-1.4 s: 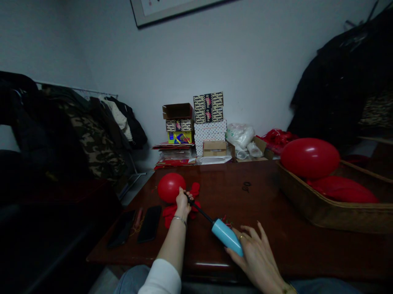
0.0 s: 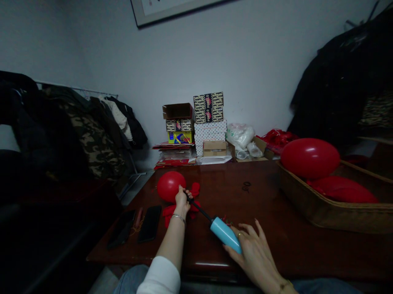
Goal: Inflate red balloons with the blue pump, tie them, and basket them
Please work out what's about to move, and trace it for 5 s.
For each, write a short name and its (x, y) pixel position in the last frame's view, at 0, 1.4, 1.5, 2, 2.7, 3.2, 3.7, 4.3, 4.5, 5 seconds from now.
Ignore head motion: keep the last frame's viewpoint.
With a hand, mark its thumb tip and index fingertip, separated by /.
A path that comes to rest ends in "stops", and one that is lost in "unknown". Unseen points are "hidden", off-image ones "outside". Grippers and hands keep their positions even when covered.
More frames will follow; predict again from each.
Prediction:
blue hand pump: (219, 229) (218, 229) (220, 229) (213, 219) (222, 230) (218, 225) (210, 217) (226, 232) (223, 228) (209, 215)
left hand: (180, 185)/(184, 190) (182, 186)/(187, 191) (183, 186)/(187, 191) (190, 187)/(194, 193) (184, 186)/(188, 192) (187, 186)/(191, 193) (188, 188)/(194, 194) (184, 185)/(190, 191) (186, 186)/(192, 192) (191, 186)/(195, 193)
right hand: (229, 243)/(229, 229) (227, 243)/(228, 228) (229, 244)/(229, 230) (217, 227)/(220, 220) (232, 246)/(233, 230) (224, 236)/(226, 226) (214, 225)/(217, 217) (237, 249)/(237, 234) (232, 242)/(232, 229) (213, 222)/(217, 216)

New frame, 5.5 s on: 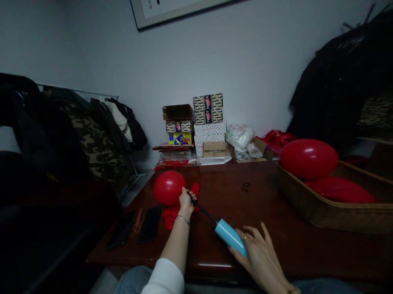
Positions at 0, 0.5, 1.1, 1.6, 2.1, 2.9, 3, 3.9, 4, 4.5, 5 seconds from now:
blue hand pump: (224, 231) (215, 223) (213, 221) (222, 228) (208, 213) (223, 231) (223, 230) (212, 217) (214, 220) (223, 231) (209, 214)
right hand: (234, 246)/(234, 232) (220, 232)/(222, 223) (217, 231)/(220, 221) (231, 241)/(232, 229) (212, 220)/(216, 214) (233, 246)/(232, 232) (232, 245)/(232, 232) (215, 226)/(218, 218) (219, 231)/(221, 221) (233, 247)/(234, 234) (212, 221)/(215, 217)

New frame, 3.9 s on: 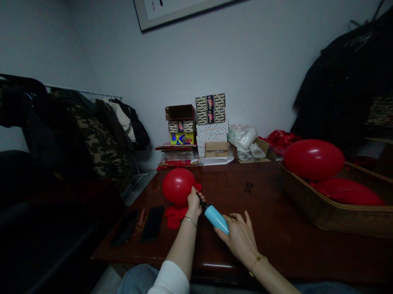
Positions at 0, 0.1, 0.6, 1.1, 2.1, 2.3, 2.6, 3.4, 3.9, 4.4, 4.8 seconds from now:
red balloon: (179, 186) (179, 185) (173, 187) (178, 187) (173, 186) (175, 184) (177, 186) (167, 186) (177, 182) (172, 185) (167, 186)
blue hand pump: (214, 217) (217, 220) (226, 231) (211, 214) (222, 226) (211, 214) (209, 212) (223, 228) (209, 212) (215, 223) (225, 234)
left hand: (193, 185)/(197, 192) (192, 185)/(196, 191) (188, 185)/(191, 190) (193, 187)/(197, 194) (188, 184)/(191, 190) (191, 183)/(194, 191) (191, 183)/(194, 190) (183, 181)/(187, 186) (193, 183)/(195, 190) (187, 184)/(190, 189) (183, 184)/(186, 188)
right hand: (218, 227)/(221, 218) (222, 231)/(224, 221) (236, 248)/(236, 234) (215, 221)/(218, 217) (229, 237)/(229, 226) (215, 222)/(218, 216) (210, 220)/(215, 214) (233, 242)/(232, 229) (212, 220)/(216, 216) (221, 234)/(222, 223) (235, 251)/(234, 236)

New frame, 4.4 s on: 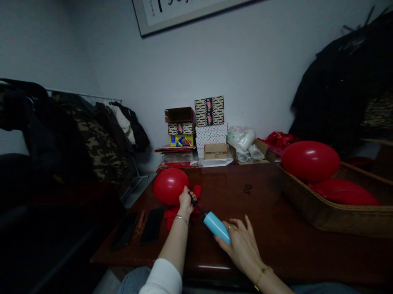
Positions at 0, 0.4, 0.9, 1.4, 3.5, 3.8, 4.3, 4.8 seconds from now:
blue hand pump: (214, 225) (224, 235) (210, 219) (208, 216) (211, 218) (212, 218) (213, 221) (212, 216)
right hand: (219, 235)/(221, 224) (233, 252)/(233, 237) (214, 226)/(216, 221) (212, 224)/(215, 218) (215, 228)/(219, 216) (216, 227)/(220, 216) (217, 231)/(221, 218) (215, 225)/(220, 215)

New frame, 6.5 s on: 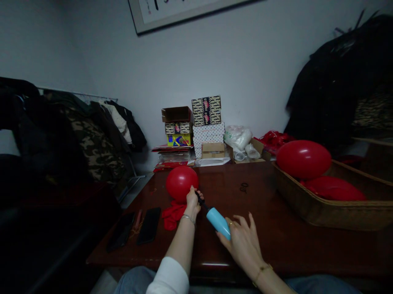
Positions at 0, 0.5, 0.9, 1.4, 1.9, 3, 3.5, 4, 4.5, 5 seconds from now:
blue hand pump: (216, 220) (222, 225) (213, 212) (223, 229) (214, 215) (220, 225) (211, 215) (224, 232) (217, 220) (217, 221)
left hand: (192, 185)/(196, 190) (193, 185)/(197, 190) (196, 186)/(199, 190) (189, 185)/(192, 189) (195, 187)/(198, 191) (189, 184)/(193, 188) (194, 187)/(198, 191) (190, 185)/(193, 189) (195, 188)/(199, 192) (199, 192)/(201, 194)
right hand: (221, 231)/(225, 220) (229, 236)/(231, 225) (217, 219)/(221, 213) (233, 244)/(234, 229) (219, 223)/(222, 216) (227, 236)/(229, 225) (215, 223)/(220, 216) (234, 246)/(234, 233) (222, 229)/(225, 220) (222, 230)/(225, 220)

